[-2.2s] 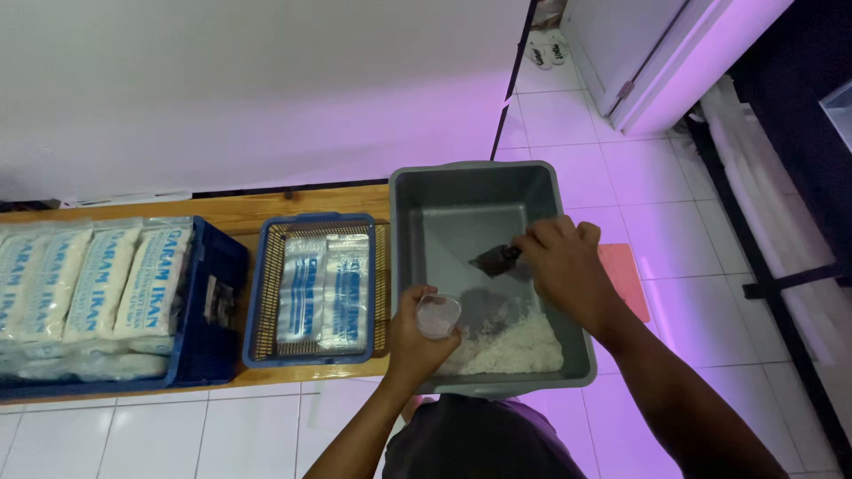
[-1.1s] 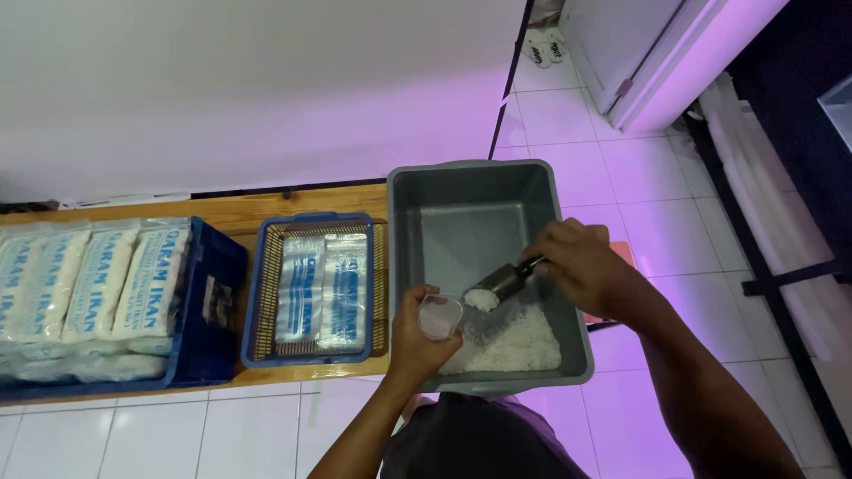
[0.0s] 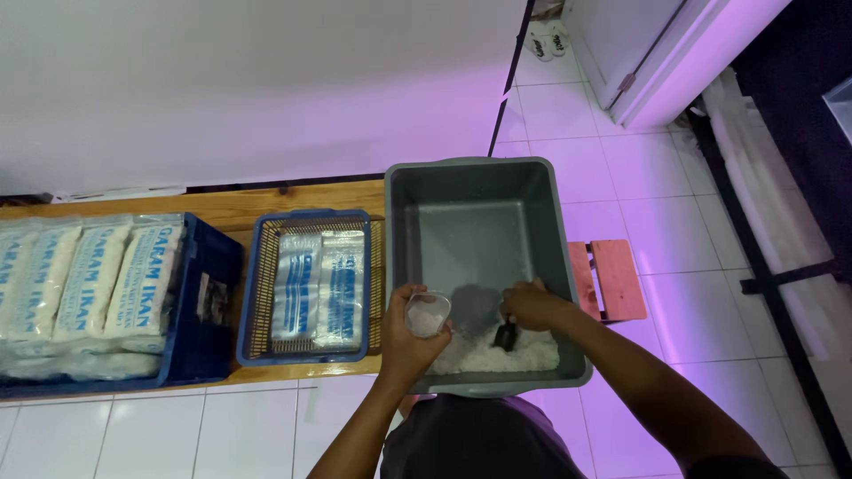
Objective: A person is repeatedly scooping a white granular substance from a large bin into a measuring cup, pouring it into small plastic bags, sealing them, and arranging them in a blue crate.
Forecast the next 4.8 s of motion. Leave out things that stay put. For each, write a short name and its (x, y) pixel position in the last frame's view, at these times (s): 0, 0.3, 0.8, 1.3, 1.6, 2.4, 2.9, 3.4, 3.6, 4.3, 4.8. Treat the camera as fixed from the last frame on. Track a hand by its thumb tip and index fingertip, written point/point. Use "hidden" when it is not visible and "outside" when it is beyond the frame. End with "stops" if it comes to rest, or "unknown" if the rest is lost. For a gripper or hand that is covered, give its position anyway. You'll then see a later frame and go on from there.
small black scoop: (506, 334) (513, 313) (478, 287) (497, 253) (488, 335) (494, 280) (471, 281) (446, 291) (446, 319) (488, 279) (489, 262)
clear printed salt bag: (427, 314) (429, 313) (445, 315) (428, 315) (421, 315) (438, 317) (429, 317) (417, 318) (413, 319) (440, 319) (437, 317)
left hand: (444, 326)/(419, 289) (448, 327)/(423, 288) (459, 327)/(437, 287) (448, 331)/(423, 292) (442, 326)/(416, 289) (454, 329)/(433, 292) (445, 333)/(423, 295) (436, 329)/(412, 294) (434, 328)/(406, 294) (456, 334)/(434, 294) (454, 333)/(432, 293)
right hand: (510, 310)/(512, 316) (527, 296)/(523, 295) (507, 275)/(511, 269) (525, 243)/(523, 238) (501, 313)/(493, 307) (528, 268)/(525, 263) (513, 267)/(501, 261) (446, 268)/(459, 279) (443, 301)/(452, 309) (524, 264)/(520, 255) (538, 251)/(515, 240)

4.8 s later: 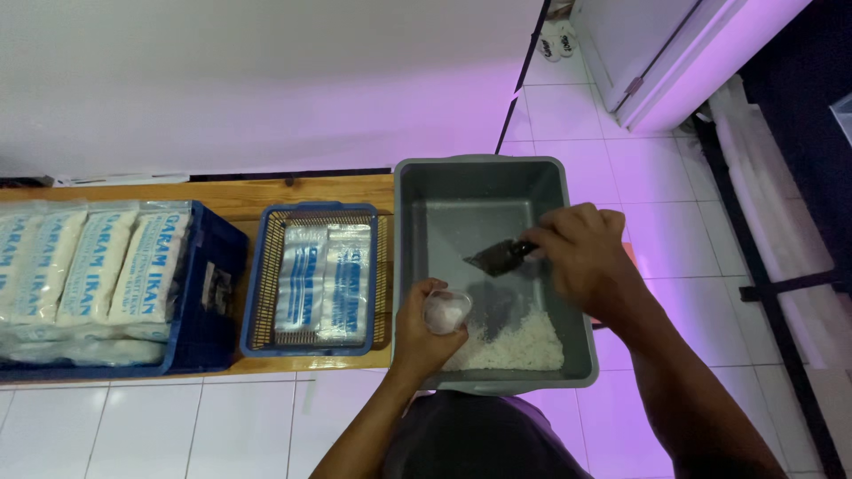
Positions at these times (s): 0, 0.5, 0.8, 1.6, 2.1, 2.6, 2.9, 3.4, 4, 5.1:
small black scoop: (501, 257) (474, 334) (501, 312) (495, 263) (483, 337) (516, 285) (481, 285) (490, 258) (480, 316) (540, 289)
right hand: (551, 247)/(528, 235) (487, 315)/(481, 319) (518, 298)/(515, 296) (537, 255)/(526, 246) (492, 312)/(480, 303) (547, 270)/(541, 265) (526, 265)/(512, 260) (510, 243)/(510, 240) (491, 301)/(492, 302) (567, 280)/(573, 285)

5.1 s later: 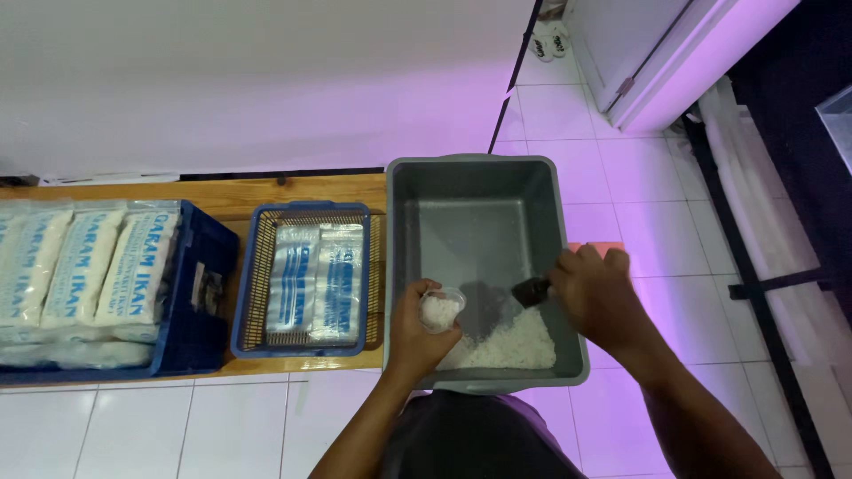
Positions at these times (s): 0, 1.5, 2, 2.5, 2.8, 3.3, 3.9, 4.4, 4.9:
small black scoop: (531, 290) (538, 337) stops
clear printed salt bag: (441, 309) (466, 319) (471, 315) (454, 307) (453, 301) (456, 294) (475, 316) stops
left hand: (456, 324)/(438, 287) (476, 334)/(464, 297) (483, 336)/(473, 305) (471, 322)/(454, 289) (472, 319)/(460, 292) (471, 324)/(462, 277) (480, 327)/(477, 296) (484, 340)/(481, 305) (487, 338)/(484, 314)
right hand: (558, 281)/(564, 286) (537, 251)/(522, 241) (467, 284)/(462, 284) (509, 252)/(502, 251) (474, 332)/(463, 266) (462, 342)/(451, 326) (484, 342)/(488, 272) (495, 309)/(492, 308) (470, 341)/(463, 283)

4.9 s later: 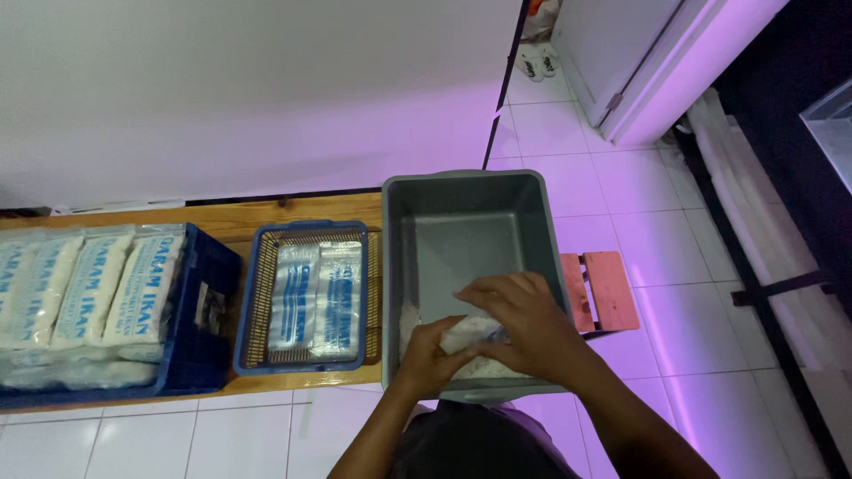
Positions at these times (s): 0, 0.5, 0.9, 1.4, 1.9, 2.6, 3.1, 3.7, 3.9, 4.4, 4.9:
clear printed salt bag: (470, 334) (472, 327) (461, 325) (454, 320) (453, 322) (447, 330) (438, 333) (445, 334) (446, 333) (441, 334) (452, 331)
left hand: (483, 349)/(480, 326) (477, 341)/(474, 322) (474, 337)/(470, 310) (464, 330)/(462, 303) (465, 334)/(463, 304) (467, 338)/(465, 311) (464, 343)/(463, 326) (469, 338)/(458, 337) (474, 336)/(467, 332) (463, 336)/(464, 332) (477, 337)/(472, 317)
right hand: (465, 352)/(456, 295) (497, 280)/(494, 291) (483, 313)/(488, 313) (480, 301)/(484, 303) (483, 298)/(486, 309) (474, 303)/(466, 315) (453, 317)/(452, 325) (447, 309)/(446, 329) (445, 313)/(447, 325) (445, 316)/(440, 325) (466, 309)/(468, 316)

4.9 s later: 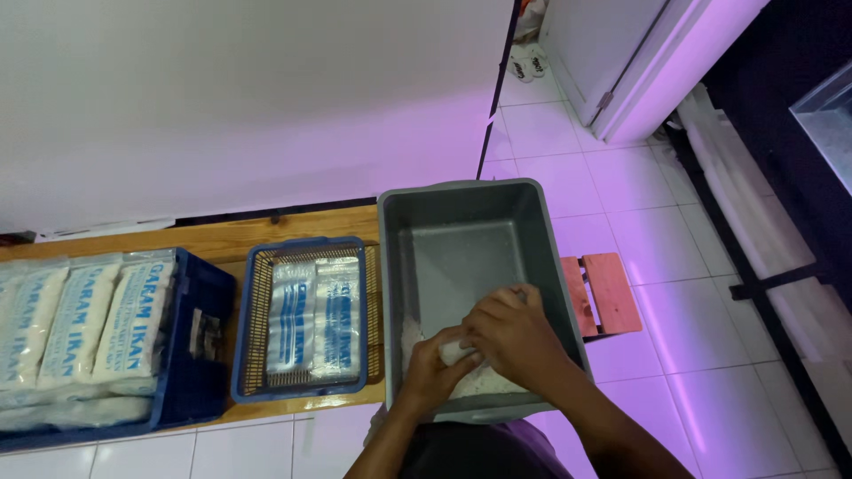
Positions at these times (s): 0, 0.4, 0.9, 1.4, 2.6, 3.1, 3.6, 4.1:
clear printed salt bag: (457, 353) (463, 357) (407, 359) (295, 384) (191, 385) (66, 417) (52, 392) (102, 324)
left hand: (482, 357)/(475, 335) (467, 350)/(462, 344) (402, 332)/(401, 320) (307, 372)/(314, 346) (187, 343)/(215, 341) (94, 393)/(113, 368) (80, 361)/(102, 338) (118, 297)/(108, 274)
right hand: (470, 329)/(472, 337) (478, 337)/(482, 295) (425, 371)/(415, 373) (310, 385)/(304, 395) (217, 407)/(218, 408) (99, 437)/(104, 442) (83, 411)/(106, 394) (120, 364)/(170, 318)

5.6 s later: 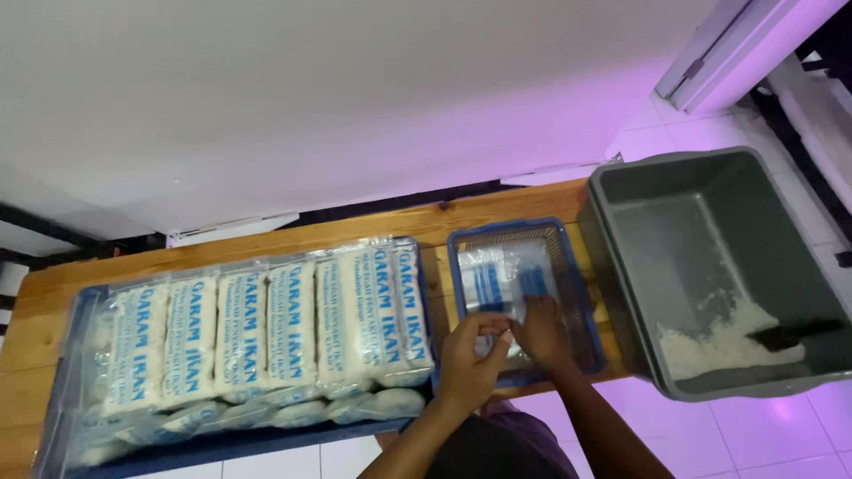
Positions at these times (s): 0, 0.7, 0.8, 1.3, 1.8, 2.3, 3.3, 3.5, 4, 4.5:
small black scoop: (785, 337) (785, 337) (785, 337) (785, 337) (785, 337) (751, 344) (596, 211) (587, 222) (634, 317) (738, 281)
clear printed salt bag: (532, 279) (530, 291) (531, 294) (576, 295) (740, 328) (754, 323) (754, 341) (759, 341) (753, 329) (760, 297)
left hand: (507, 333)/(505, 318) (520, 314)/(513, 304) (528, 308)/(512, 298) (593, 327)/(558, 260) (716, 360)/(715, 305) (735, 340)/(685, 287) (746, 362)/(682, 328) (745, 363)/(683, 329) (739, 354)/(673, 310) (765, 318)/(717, 265)
right hand: (509, 322)/(525, 298) (543, 301)/(542, 303) (542, 301)/(543, 308) (574, 359)/(575, 336) (739, 377)/(724, 349) (768, 336)/(763, 339) (624, 213)/(609, 209) (614, 216)/(593, 211) (644, 301)/(625, 302) (768, 273)/(751, 267)

